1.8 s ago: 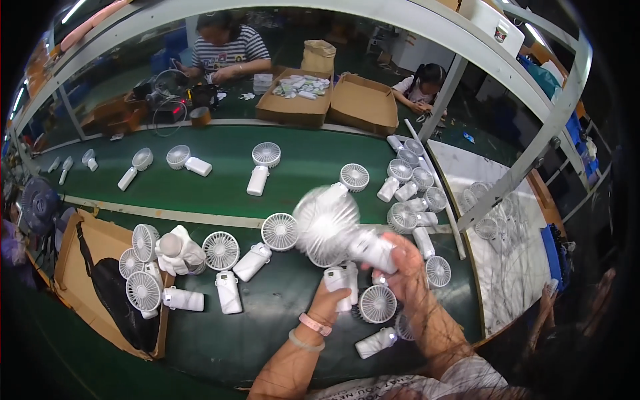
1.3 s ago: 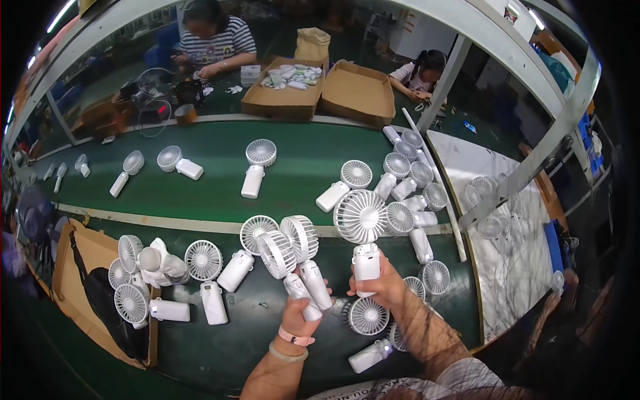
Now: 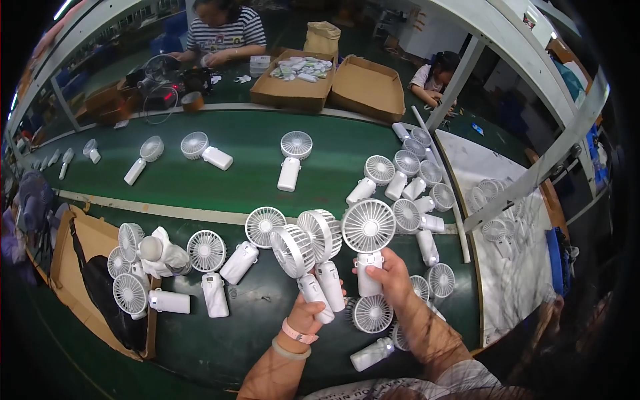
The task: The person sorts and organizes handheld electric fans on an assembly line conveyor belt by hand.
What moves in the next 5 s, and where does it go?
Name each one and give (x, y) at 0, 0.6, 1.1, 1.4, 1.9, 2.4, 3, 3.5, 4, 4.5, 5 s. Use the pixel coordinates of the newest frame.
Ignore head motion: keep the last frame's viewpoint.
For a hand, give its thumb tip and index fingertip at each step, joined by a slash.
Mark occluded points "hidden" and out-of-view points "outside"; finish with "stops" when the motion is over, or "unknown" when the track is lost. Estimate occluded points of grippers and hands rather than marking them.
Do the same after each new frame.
bunch of two white handheld fans: (314, 266) (315, 268) (315, 271) (317, 272) (325, 264) (336, 262) (342, 270) (431, 269) (492, 269) hidden hidden
white handheld fan: (369, 248) (368, 249) (372, 250) (364, 254) (349, 252) (366, 152) (386, 98) stops
white handheld fan: (371, 179) (371, 179) (371, 179) (371, 179) (371, 179) (371, 179) (371, 179) (371, 179) (416, 183) (447, 189) (477, 229)
white handheld fan: (417, 219) (417, 219) (417, 219) (417, 219) (417, 219) (417, 219) (417, 219) (417, 219) (417, 219) (417, 219) (429, 243)
left hand: (322, 307)/(324, 271) (323, 309)/(327, 273) (328, 310)/(332, 270) (324, 305)/(336, 277) (335, 296)/(345, 278) (332, 290)/(336, 279) (350, 308)/(351, 285) (385, 327)/(399, 305) (363, 217)/(364, 203) (362, 212)/(366, 203) (369, 274)/(363, 242)
right hand: (368, 268)/(365, 251) (364, 269)/(363, 252) (366, 271)/(367, 252) (354, 280)/(359, 258) (335, 313)/(343, 282) (385, 167)/(380, 171) (381, 278)/(374, 262) (438, 289)/(419, 280) (497, 281)/(495, 275) (428, 256)/(431, 241) (414, 264)/(416, 241)

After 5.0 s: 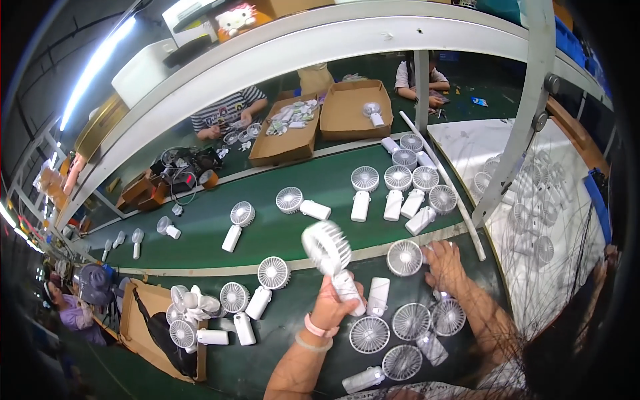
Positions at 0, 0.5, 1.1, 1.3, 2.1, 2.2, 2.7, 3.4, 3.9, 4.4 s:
white handheld fan: (336, 268) (319, 271) (316, 273) (316, 270) (304, 269) (306, 269) (302, 275) stops
white handheld fan: (418, 256) (365, 279) stops
white handheld fan: (363, 191) (363, 191) (332, 203) (354, 220) (366, 245) (369, 245) (367, 250) (341, 265) stops
white handheld fan: (396, 190) (396, 190) (396, 190) (396, 190) (396, 190) (396, 190) (396, 190) (387, 178) (371, 234) (364, 246)
left hand: (353, 299)/(348, 270) (339, 287)/(331, 271) (342, 286)/(335, 269) (340, 283)/(332, 267) (341, 286)/(325, 271) (342, 289)/(328, 274) (340, 295)/(335, 280) (326, 304)/(338, 275) stops
right hand: (429, 275)/(424, 251) (386, 229)/(377, 216) (337, 212)/(335, 208) (358, 236)/(343, 233) (364, 258)/(359, 251) (361, 262)/(358, 250) (357, 268)/(355, 251) (382, 192)/(392, 181) (359, 272)/(364, 238) (366, 264)/(364, 249)

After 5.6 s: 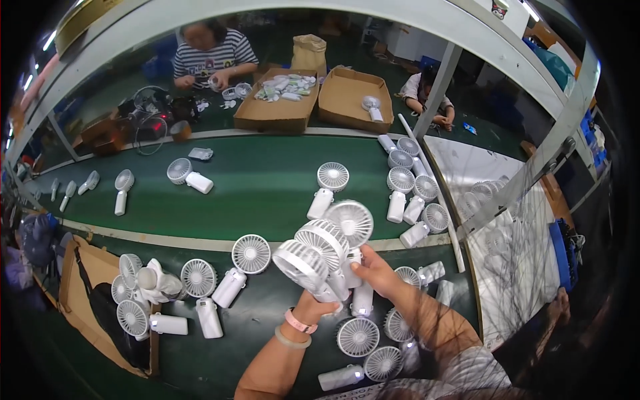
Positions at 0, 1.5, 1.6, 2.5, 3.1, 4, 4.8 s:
white handheld fan: (327, 189) (352, 186) (361, 191) (342, 246) (340, 244) (334, 244) (340, 245)
white handheld fan: (398, 192) (398, 192) (398, 192) (395, 191) (378, 226) (377, 229) (372, 231)
left hand: (339, 306)/(334, 266) (335, 209)/(322, 197) (346, 215)/(346, 209) (340, 269)/(334, 250) (341, 266)/(332, 248) (334, 267)/(325, 248) (340, 269)/(332, 250)
right hand: (348, 270)/(345, 246) (482, 307)/(496, 292) (488, 306)/(503, 293) (382, 203)/(395, 197) (379, 249)/(369, 233) (370, 252)/(366, 232) (366, 255)/(364, 232)

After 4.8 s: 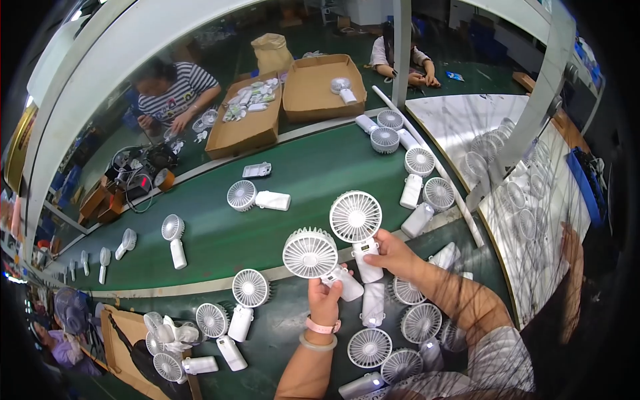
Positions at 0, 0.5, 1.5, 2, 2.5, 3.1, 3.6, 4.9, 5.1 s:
white handheld fan: (323, 266) (325, 266) (325, 266) (327, 266) (309, 269) (293, 269) (290, 271) (302, 286) (303, 287)
white handheld fan: (361, 237) (361, 237) (360, 239) (359, 240) (320, 258) (308, 261) (307, 262) (314, 269) (319, 271)
small fan handle casing: (257, 170) (257, 170) (257, 170) (257, 170) (257, 170) (318, 80) (294, 85) stops
white handheld fan: (257, 198) (257, 198) (257, 198) (257, 198) (257, 198) (257, 198) (298, 211) (329, 256) (341, 266)
left hand: (341, 281)/(329, 262) (342, 281)/(331, 262) (341, 279)/(330, 260) (343, 281)/(332, 260) (310, 277)/(316, 253) (288, 274)/(310, 255) (286, 277)/(319, 258) (306, 299)/(318, 257) (308, 302)/(328, 252)
right hand: (365, 260)/(359, 235) (364, 260)/(358, 235) (364, 258)/(360, 238) (366, 260)/(361, 239) (332, 209)/(330, 208) (322, 113)/(329, 107) (358, 204)/(349, 200) (361, 259)/(359, 234) (363, 262)/(362, 238)

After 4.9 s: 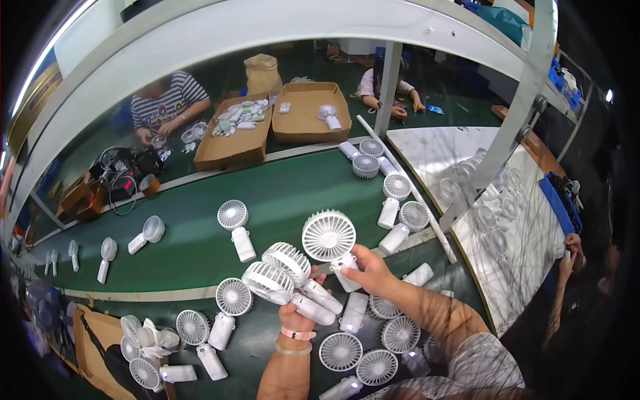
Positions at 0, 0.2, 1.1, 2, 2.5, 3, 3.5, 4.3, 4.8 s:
white handheld fan: (289, 295) (292, 295) (417, 295) hidden hidden hidden hidden hidden hidden
white handheld fan: (302, 279) (307, 280) (441, 291) hidden hidden hidden hidden hidden hidden
white handheld fan: (337, 253) (346, 259) (571, 314) hidden hidden hidden hidden hidden hidden
white handheld fan: (347, 334) (347, 334) (341, 337) (308, 327) (288, 334) (269, 339) (254, 344) (248, 336) (265, 335)
white handheld fan: (361, 379) (361, 379) (361, 379) (361, 379) (343, 377) (273, 337) (273, 337) hidden hidden
white handheld fan: hidden hidden hidden hidden hidden hidden (322, 328) (307, 316) (317, 312)
left hand: (294, 307)/(304, 269) (297, 309)/(314, 265) (332, 324)/(347, 318) (332, 341)/(318, 321) (308, 346)/(293, 324) (292, 350)/(276, 329) (282, 356)/(266, 332) (274, 347)/(263, 330) (307, 355)/(300, 345)
right hand: (344, 272)/(342, 250) (346, 274)/(345, 253) (474, 301)/(434, 301) (450, 300)/(452, 286) (358, 368)/(341, 364) (344, 335)/(335, 312) (331, 328)/(309, 310) (320, 332)/(313, 323) (322, 331)/(316, 313)

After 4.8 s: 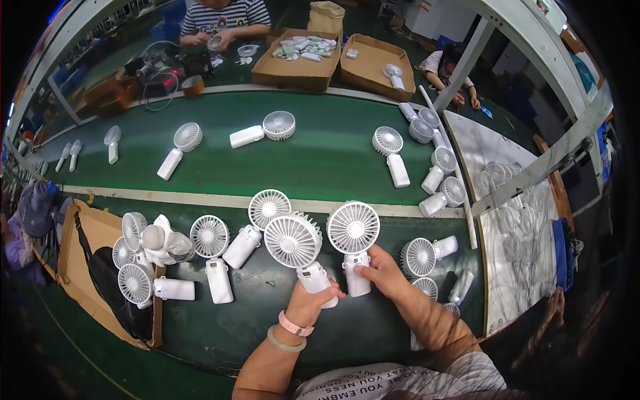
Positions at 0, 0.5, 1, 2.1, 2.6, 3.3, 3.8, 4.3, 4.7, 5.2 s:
white handheld fan: (303, 260) (311, 260) (302, 258) (299, 262) (313, 273) (424, 259) hidden hidden hidden hidden
white handheld fan: (354, 249) (355, 247) (321, 248) (319, 249) (334, 258) (441, 271) hidden hidden hidden hidden
white handheld fan: (392, 154) (392, 154) (392, 154) (372, 232) (372, 236) (497, 283) hidden hidden hidden hidden
white handheld fan: (422, 312) (422, 312) (422, 312) (422, 312) (422, 312) (422, 312) (399, 303) (396, 288) (367, 283) (359, 259)
left hand: (335, 292)/(329, 279) (334, 296)/(332, 260) (322, 292)/(327, 264) (322, 297)/(325, 264) (341, 308)/(339, 268) (422, 341)/(429, 312) (382, 328)/(385, 311) (391, 319)/(394, 306) (375, 305)/(369, 281) (374, 279)/(365, 254)
right hand: (356, 269)/(351, 250) (356, 267)/(353, 246) (391, 187)/(399, 175) (368, 254)/(366, 238) (367, 258)/(363, 239) (467, 290)/(422, 271) (493, 301)/(493, 279) (509, 253)/(523, 243) (461, 294)/(455, 285) (443, 322)/(443, 299)

